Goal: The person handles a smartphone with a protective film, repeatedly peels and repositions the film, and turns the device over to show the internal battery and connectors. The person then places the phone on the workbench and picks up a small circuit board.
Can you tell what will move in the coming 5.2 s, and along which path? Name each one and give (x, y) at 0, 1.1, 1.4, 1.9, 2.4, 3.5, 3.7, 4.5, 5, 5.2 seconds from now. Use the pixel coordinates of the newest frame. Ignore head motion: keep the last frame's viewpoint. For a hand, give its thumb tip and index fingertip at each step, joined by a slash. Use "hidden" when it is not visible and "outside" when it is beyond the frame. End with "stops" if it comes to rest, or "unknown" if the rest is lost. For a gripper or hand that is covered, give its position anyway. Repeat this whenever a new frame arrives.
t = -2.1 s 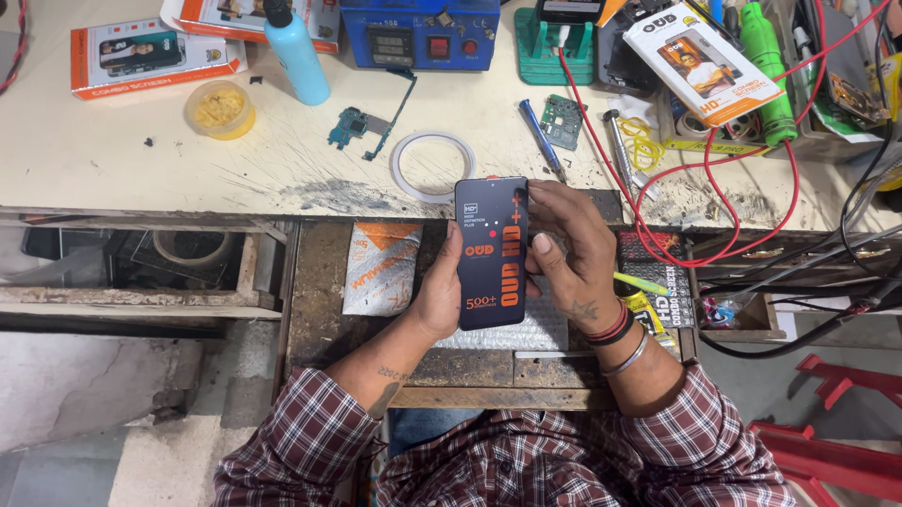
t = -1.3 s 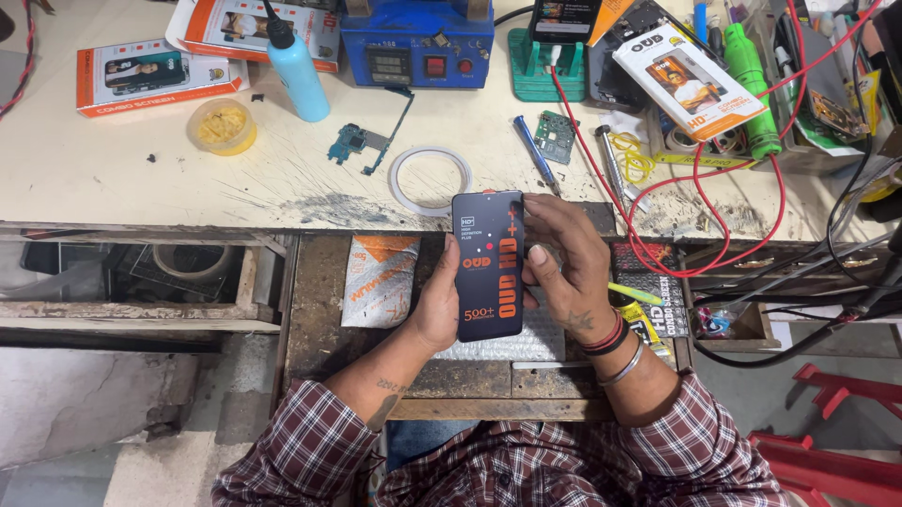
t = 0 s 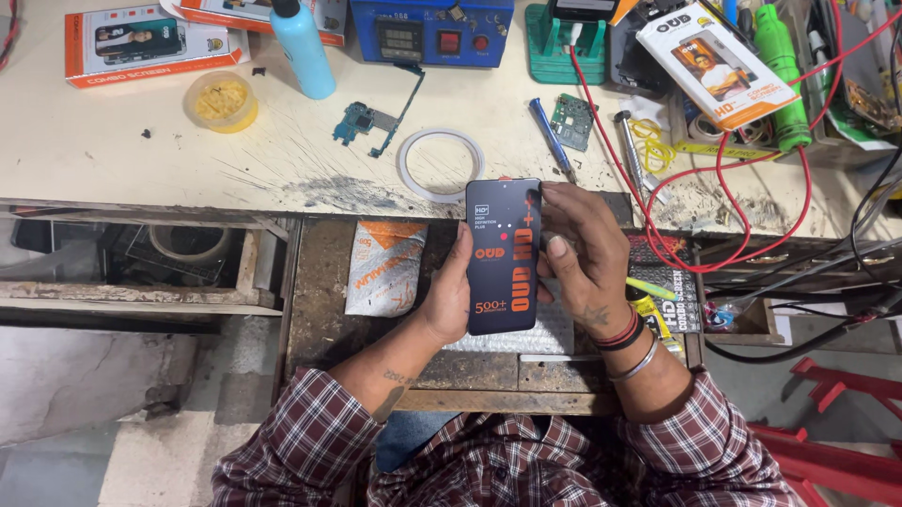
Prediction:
smartphone with orange-lettered protective film: (503, 256) (498, 241) (501, 228) (496, 241) (497, 247) stops
left hand: (455, 223)/(532, 232) (450, 213)/(528, 227) (454, 200)/(533, 219) (447, 210)/(527, 227) (449, 216)/(528, 233) stops
right hand: (553, 236)/(549, 194) (552, 225)/(545, 183) (557, 208)/(550, 169) (547, 221)/(543, 181) (547, 229)/(543, 188) (550, 237)/(545, 192) (549, 238)/(545, 193) (549, 234)/(544, 192) stops

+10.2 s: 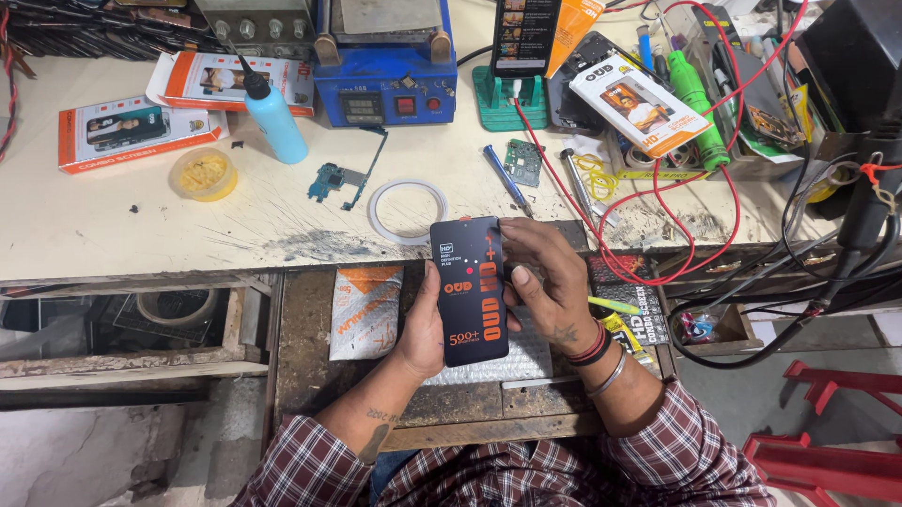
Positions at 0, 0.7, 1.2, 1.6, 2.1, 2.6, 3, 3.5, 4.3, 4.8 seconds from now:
smartphone with orange-lettered protective film: (471, 292) (472, 292) (472, 291) (472, 293) (472, 292) (472, 290) (470, 290) (441, 286) (446, 287) (473, 314)
left hand: (421, 262)/(498, 264) (421, 264)/(498, 272) (423, 264)/(499, 273) (421, 266)/(499, 275) (422, 265)/(498, 272) (421, 263)/(498, 270) (422, 264)/(497, 270) (409, 283)/(456, 243) (447, 290)/(448, 233) (468, 311)/(494, 286)
right hand: (516, 268)/(507, 229) (515, 270)/(506, 233) (515, 273)/(507, 233) (515, 273)/(507, 235) (517, 272)/(507, 233) (516, 269)/(507, 231) (514, 270)/(506, 231) (534, 281)/(528, 261) (460, 345)/(458, 315) (500, 312)/(488, 282)

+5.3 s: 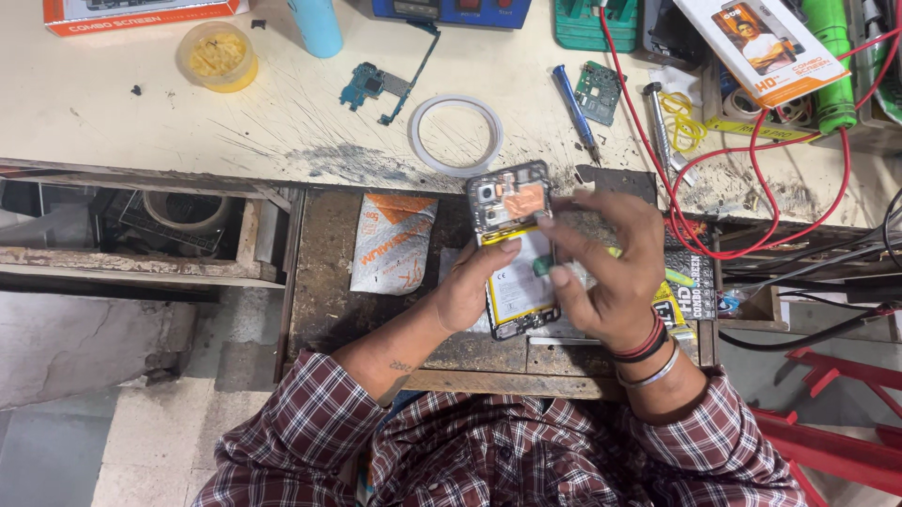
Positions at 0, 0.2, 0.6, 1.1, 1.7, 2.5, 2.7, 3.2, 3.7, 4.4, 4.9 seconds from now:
smartphone with orange-lettered protective film: (516, 251) (483, 225) (490, 203) (506, 176) (527, 163) (463, 124) (462, 128) stops
small green square circuit board: (598, 93) (598, 93) (598, 93) (598, 93) (598, 93) (598, 93) (598, 93) (598, 93) (593, 80) (625, 62) (562, 252)
left hand: (510, 242)/(541, 224) (471, 220)/(512, 173) (498, 231)/(477, 154) (511, 210)/(517, 189) (480, 202)/(501, 218) (501, 239)/(507, 236) (508, 247)/(513, 241) (516, 256)/(518, 253) (527, 255)/(528, 251) (527, 254)/(528, 251) (522, 232)/(547, 230)
right hand: (545, 270)/(542, 227) (496, 323)/(506, 259) (539, 247)/(539, 217) (546, 234)/(532, 211) (557, 218)/(540, 199) (477, 163)/(487, 140) (470, 168)/(495, 139) (548, 125)/(563, 96) (576, 116)/(591, 68) (615, 64)/(635, 75) (579, 294)/(559, 270)

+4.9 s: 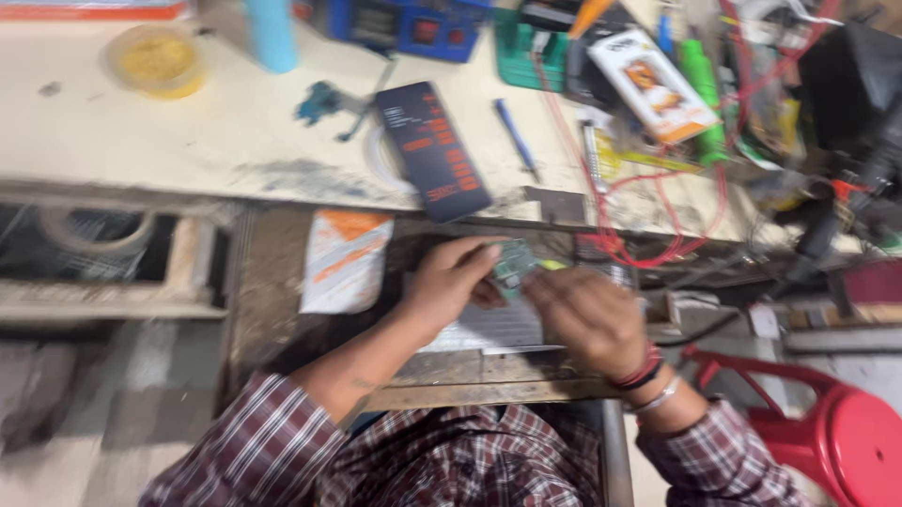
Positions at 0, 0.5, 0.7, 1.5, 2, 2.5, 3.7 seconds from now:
small green square circuit board: (514, 268) (499, 269) (508, 278) (504, 278) (488, 285) stops
green-handled soldering iron: hidden outside outside (696, 366) (573, 351) stops
left hand: (491, 248)/(509, 247) (503, 264)/(498, 249) (512, 272)/(512, 245) (503, 283)/(505, 240) (487, 273)/(491, 242) (488, 277)/(492, 248) (490, 275)/(495, 250)
right hand: (548, 301)/(533, 280) outside outside (710, 373)/(716, 367) (582, 361)/(585, 352) stops

